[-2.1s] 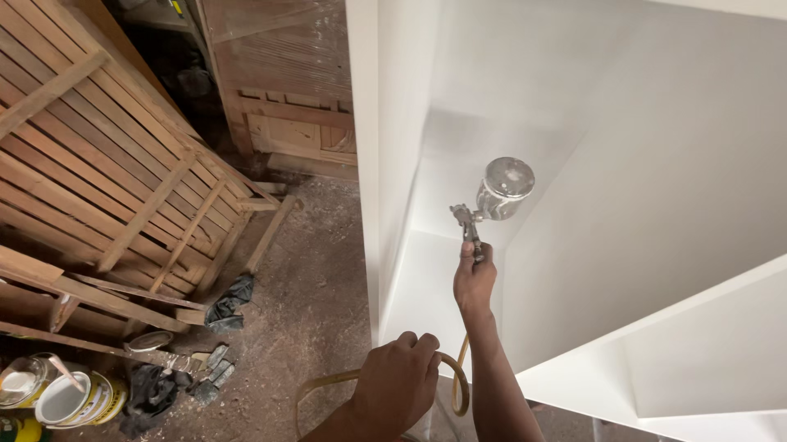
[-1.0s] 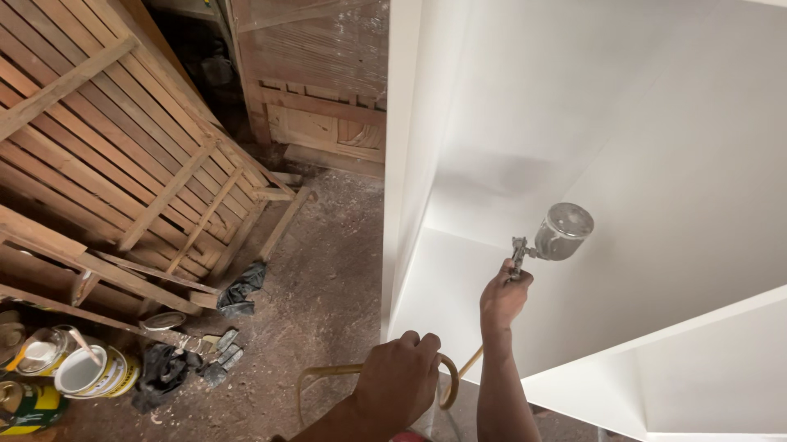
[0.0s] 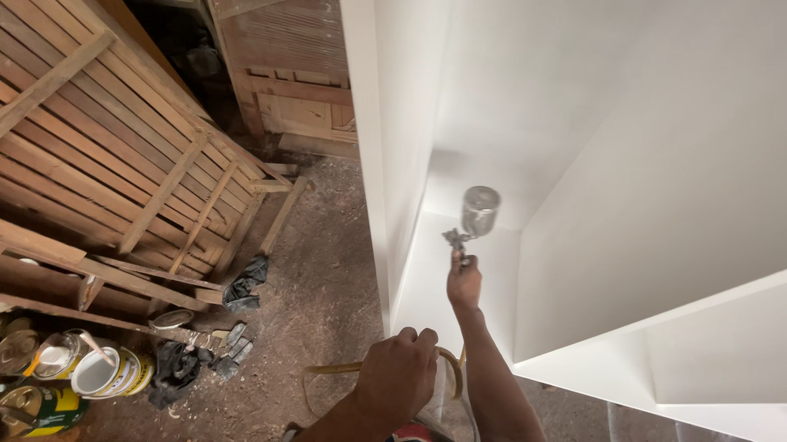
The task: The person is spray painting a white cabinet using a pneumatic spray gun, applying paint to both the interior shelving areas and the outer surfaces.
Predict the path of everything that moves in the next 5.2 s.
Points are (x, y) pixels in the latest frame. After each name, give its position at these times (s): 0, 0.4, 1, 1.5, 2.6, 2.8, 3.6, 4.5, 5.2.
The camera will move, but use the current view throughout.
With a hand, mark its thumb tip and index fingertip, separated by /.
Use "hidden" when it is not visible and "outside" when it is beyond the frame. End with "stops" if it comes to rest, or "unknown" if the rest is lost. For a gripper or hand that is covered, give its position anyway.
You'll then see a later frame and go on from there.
metal spray gun with paint cup: (471, 227) (522, 231) (497, 182) (571, 211) (544, 173) (512, 158) (520, 155) (522, 146) (574, 148)
yellow air hose: (446, 355) (448, 355) (456, 350) (454, 346) (466, 349) (466, 349) (463, 347) stops
left hand: (435, 357)/(425, 352) (437, 354)/(430, 344) (448, 353)/(441, 341) (447, 351)/(440, 339) (457, 349)/(448, 343) (458, 350)/(446, 347) (454, 352)/(445, 345) (448, 346)/(441, 337) (452, 346)/(449, 332)
right hand: (454, 251)/(459, 266) (491, 256)/(500, 263) (471, 219)/(474, 226) (530, 227)/(536, 239) (509, 207)/(510, 216) (481, 199)/(485, 206) (489, 198)/(488, 207) (491, 189)/(494, 195) (533, 185)/(532, 195)

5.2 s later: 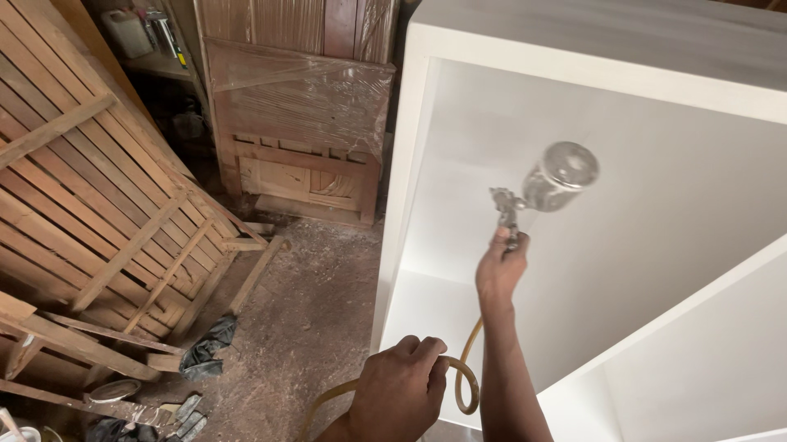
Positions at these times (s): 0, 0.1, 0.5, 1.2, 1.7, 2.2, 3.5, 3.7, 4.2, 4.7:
metal spray gun with paint cup: (532, 196) (509, 187) (547, 195) (510, 170) (591, 186) (549, 149) (529, 122) (526, 115) (609, 131) (587, 133)
yellow air hose: (453, 362) (454, 360) (462, 359) (463, 344) (470, 339) (465, 325) (487, 319) (482, 318) (486, 326) (488, 338)
left hand: (445, 365)/(440, 354) (443, 364)/(438, 353) (452, 362)/(448, 352) (455, 346)/(446, 336) (462, 341)/(451, 332) (456, 329)/(447, 319) (480, 329)/(463, 324) (473, 333)/(457, 328) (480, 337)/(464, 330) (481, 349)/(465, 347)
right hand: (503, 226)/(503, 237) (482, 221)/(482, 233) (514, 225)/(517, 236) (484, 208)/(485, 220) (550, 207)/(551, 220) (515, 184)/(515, 196) (513, 165)/(497, 168) (511, 165)/(493, 162) (565, 163)/(549, 167) (556, 181)/(540, 177)

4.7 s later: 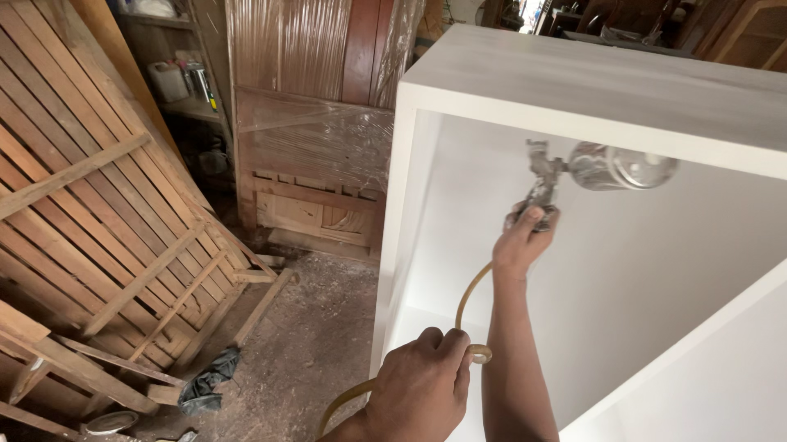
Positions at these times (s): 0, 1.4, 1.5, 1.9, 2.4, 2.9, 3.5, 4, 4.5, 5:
metal spray gun with paint cup: (569, 167) (504, 194) (518, 199) (537, 228) (548, 248) (473, 245) (467, 266) (526, 294) (507, 296) (436, 288)
yellow air hose: (477, 350) (465, 364) (462, 364) (460, 366) (452, 369) (451, 373) (448, 378) (451, 384) (450, 388) (450, 392)
left hand: (470, 359)/(456, 358) (455, 366)/(443, 366) (455, 366)/(445, 363) (451, 365)/(444, 359) (442, 372)/(436, 366) (443, 374)/(437, 365) (441, 379)/(434, 374) (444, 388)/(433, 382) (442, 389)/(431, 385) (443, 398)/(432, 394)
right hand: (542, 209)/(530, 206) (484, 231)/(484, 240) (494, 233)/(497, 243) (512, 251)/(510, 265) (514, 262)/(525, 279) (456, 274)/(462, 285) (452, 292)/(457, 304) (497, 304)/(503, 321) (484, 311)/(490, 325) (430, 311)/(435, 326)

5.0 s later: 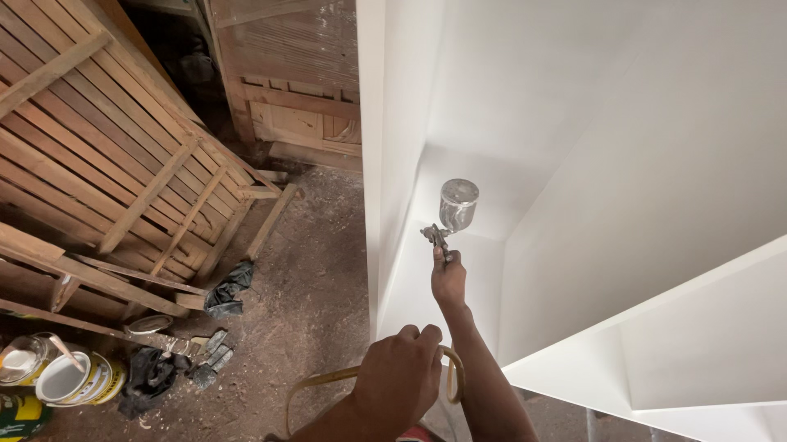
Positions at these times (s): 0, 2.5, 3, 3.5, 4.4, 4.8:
metal spray gun with paint cup: (449, 223) outside outside outside (574, 240) (614, 181)
yellow air hose: (449, 352) hidden hidden outside (347, 389) (398, 348)
right hand: (440, 248)/(444, 263) outside outside outside (536, 263)/(545, 279) (565, 213)/(580, 230)

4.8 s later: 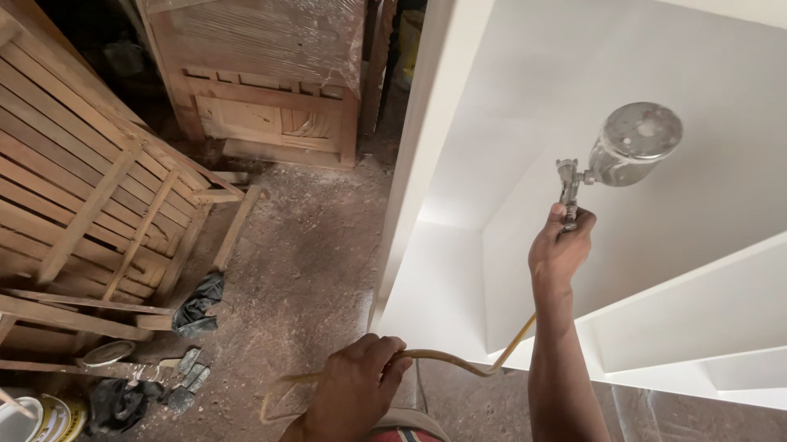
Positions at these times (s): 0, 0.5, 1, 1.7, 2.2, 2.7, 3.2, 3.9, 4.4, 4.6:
metal spray gun with paint cup: (598, 172) (527, 256) (531, 244) (488, 166) (463, 236) (544, 81) (522, 142) (475, 292) (467, 384) (460, 405)
yellow air hose: (421, 354) (428, 378) (425, 424) (441, 405) (455, 417) (464, 423) (471, 417) outside outside outside
left hand: (406, 363)/(397, 356) (413, 379)/(402, 362) (415, 435)/(404, 415) (423, 419)/(411, 406) (438, 422)/(428, 414) outside/(435, 427) (449, 425)/(438, 413) outside/(458, 398) outside outside
right hand: (557, 205)/(568, 218) (525, 288)/(508, 298) (531, 291)/(508, 292) (486, 197)/(471, 206) (455, 243)/(446, 262) (554, 103)/(505, 126) (529, 165)/(491, 187) (472, 349)/(469, 345) outside/(473, 421) outside

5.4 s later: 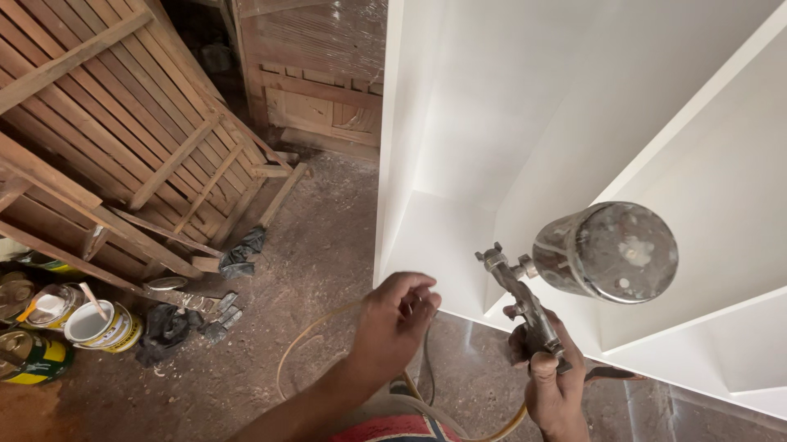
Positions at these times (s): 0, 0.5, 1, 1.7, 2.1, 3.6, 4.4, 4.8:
metal spray gun with paint cup: (547, 266) (502, 308) (562, 144) (545, 12) (499, 123) (517, 67) (457, 221) (488, 116)
yellow air hose: (414, 393) (405, 369) (412, 369) (402, 275) (413, 305) (435, 301) (429, 338) (437, 309)
left hand: (434, 298)/(431, 287) (459, 273)/(441, 307) (396, 367)/(375, 381) (380, 287)/(377, 277) (390, 311)/(383, 311) (417, 307)/(408, 298) (398, 338)/(395, 341) (416, 310)/(418, 304)
right hand: (550, 356)/(518, 311) (524, 387)/(497, 337) (556, 180)/(522, 183) (562, 28)/(516, 55) (502, 135)/(480, 159) (539, 83)/(491, 106) (452, 223)/(442, 245) (499, 132)/(468, 155)

